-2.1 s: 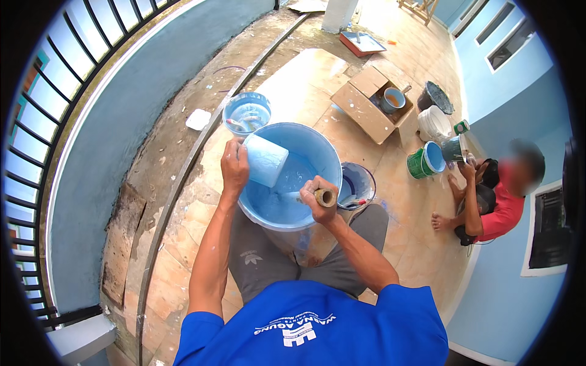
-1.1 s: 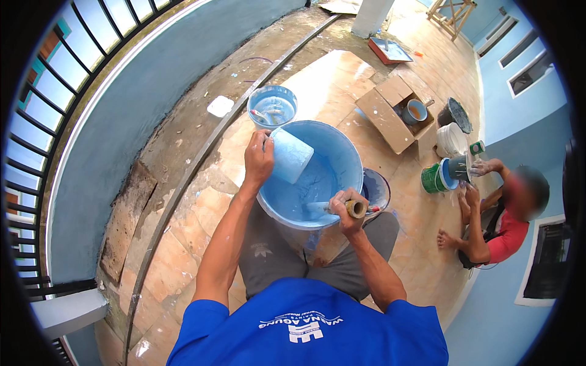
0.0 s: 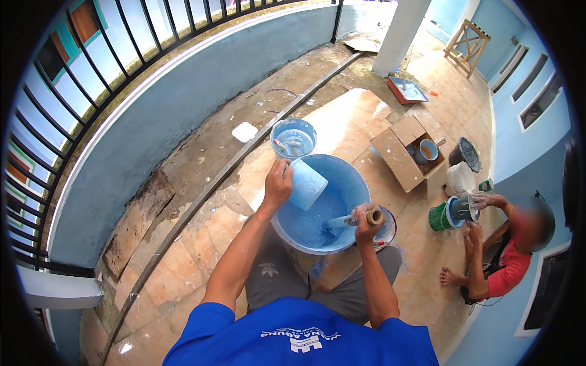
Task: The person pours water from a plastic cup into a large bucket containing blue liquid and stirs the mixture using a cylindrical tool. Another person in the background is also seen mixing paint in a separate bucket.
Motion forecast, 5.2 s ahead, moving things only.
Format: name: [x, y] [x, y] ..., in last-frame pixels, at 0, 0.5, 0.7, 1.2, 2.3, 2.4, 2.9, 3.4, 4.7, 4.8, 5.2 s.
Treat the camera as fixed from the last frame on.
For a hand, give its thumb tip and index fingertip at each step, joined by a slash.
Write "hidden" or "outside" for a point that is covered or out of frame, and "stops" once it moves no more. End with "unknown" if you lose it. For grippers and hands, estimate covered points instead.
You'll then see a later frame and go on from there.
paint-coated bamboo stirring stick: [353, 220] [330, 224] [352, 232] [330, 200] [349, 227] [351, 225] [338, 222] [346, 207] [336, 207] [334, 218] [348, 231]
right hand: [357, 207]/[362, 215] [329, 218]/[336, 224] [355, 218]/[360, 224] [331, 192]/[336, 199] [347, 214]/[354, 220] [350, 209]/[356, 215] [338, 214]/[346, 221] [349, 194]/[354, 202] [342, 200]/[346, 207] [339, 211]/[343, 218] [352, 220]/[357, 227]

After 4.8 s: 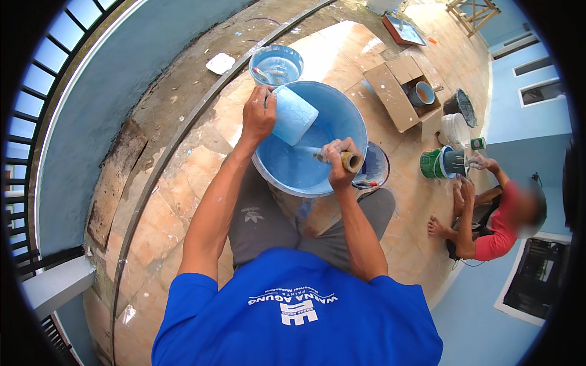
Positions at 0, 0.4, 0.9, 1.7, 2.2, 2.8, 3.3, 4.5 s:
paint-coated bamboo stirring stick: [326, 156] [342, 171] [322, 140] [337, 132] [339, 169] [321, 147] [333, 180] [320, 154]
right hand: [331, 148]/[337, 156] [347, 159]/[353, 167] [331, 126]/[333, 136] [341, 122]/[348, 129] [341, 165]/[349, 172] [324, 141]/[332, 149] [339, 172]/[346, 178] [322, 148]/[330, 155]

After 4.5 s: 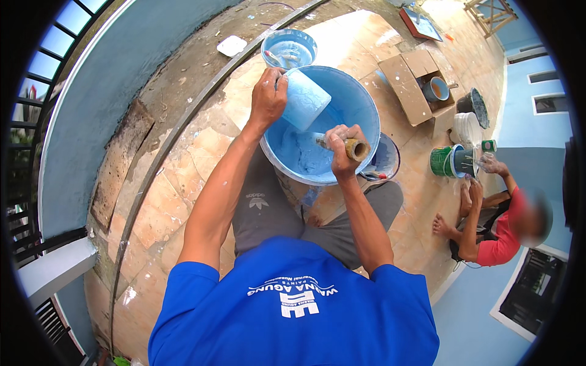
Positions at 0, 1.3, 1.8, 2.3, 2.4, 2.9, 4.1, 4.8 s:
paint-coated bamboo stirring stick: [331, 142] [340, 140] [352, 155] [350, 121] [355, 136] [343, 158] [350, 136] [346, 170]
right hand: [333, 135]/[340, 143] [349, 130]/[355, 140] [356, 147]/[363, 154] [354, 110]/[361, 118] [361, 127]/[367, 135] [355, 145]/[362, 153] [362, 125]/[366, 134] [349, 161]/[357, 169]

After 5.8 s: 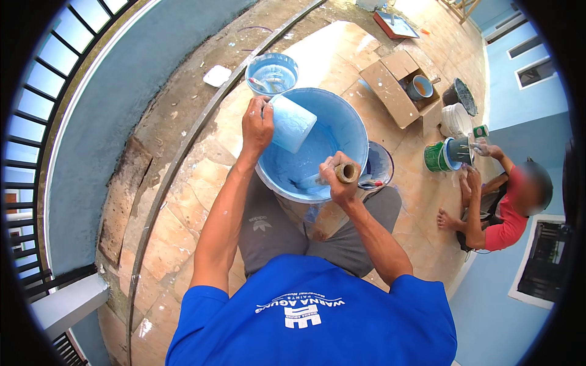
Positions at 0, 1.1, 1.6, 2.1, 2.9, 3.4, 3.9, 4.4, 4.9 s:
paint-coated bamboo stirring stick: [326, 177] [339, 183] [323, 145] [340, 183] [345, 156] [329, 162] [318, 177] [342, 160] [327, 164]
right hand: [322, 164]/[332, 172] [345, 172]/[351, 180] [328, 136]/[335, 145] [350, 174]/[358, 180] [351, 149]/[358, 155] [335, 151]/[341, 158] [317, 182]/[326, 184] [348, 150]/[356, 154] [333, 156]/[340, 163]

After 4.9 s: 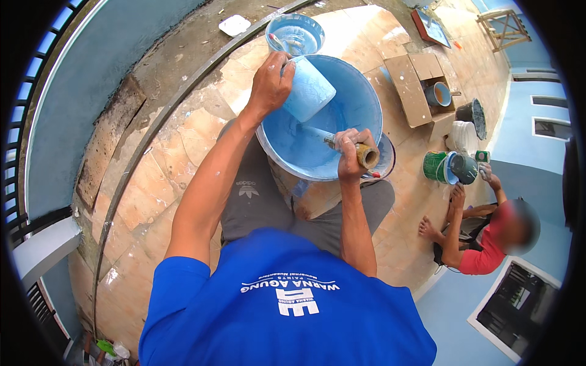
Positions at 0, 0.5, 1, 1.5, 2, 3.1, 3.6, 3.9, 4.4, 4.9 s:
paint-coated bamboo stirring stick: [337, 143] [345, 163] [330, 128] [336, 167] [353, 124] [352, 135] [348, 147] [349, 161] [373, 118] [336, 134]
right hand: [346, 136]/[352, 145] [359, 152]/[365, 160] [340, 121]/[347, 129] [342, 165]/[350, 170] [362, 116]/[369, 125] [361, 130]/[367, 140] [356, 143]/[361, 151] [356, 152]/[362, 160] [397, 109]/[403, 118] [341, 132]/[348, 141]

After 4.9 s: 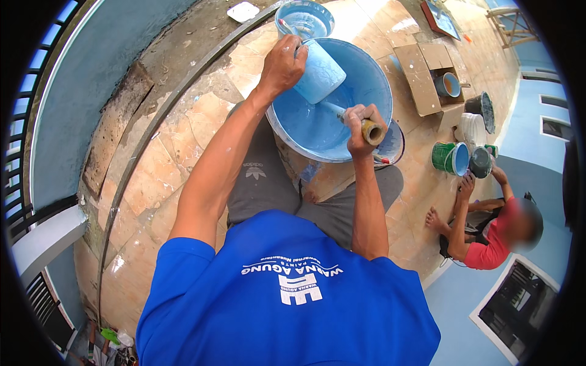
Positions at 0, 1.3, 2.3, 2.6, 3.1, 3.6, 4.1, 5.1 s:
light blue plastic cup: [319, 71] [320, 71] [318, 71] [320, 72] [320, 71] [318, 73] [314, 73] [306, 71]
paint-coated bamboo stirring stick: [346, 116] [440, 108] [346, 125] [355, 146] [358, 90] [358, 145] [361, 97] [362, 121]
left hand: [305, 47]/[302, 44] [306, 45]/[303, 43] [304, 46]/[300, 44] [305, 46]/[303, 43] [305, 45]/[302, 44] [303, 45]/[302, 42] [299, 44]/[300, 42] [291, 43]/[291, 39]
right hand: [352, 114]/[358, 123] [531, 121]/[510, 116] [356, 121]/[362, 129] [362, 140]/[369, 146] [366, 78]/[371, 87] [366, 140]/[370, 147] [367, 83]/[370, 95] [362, 106]/[366, 118]

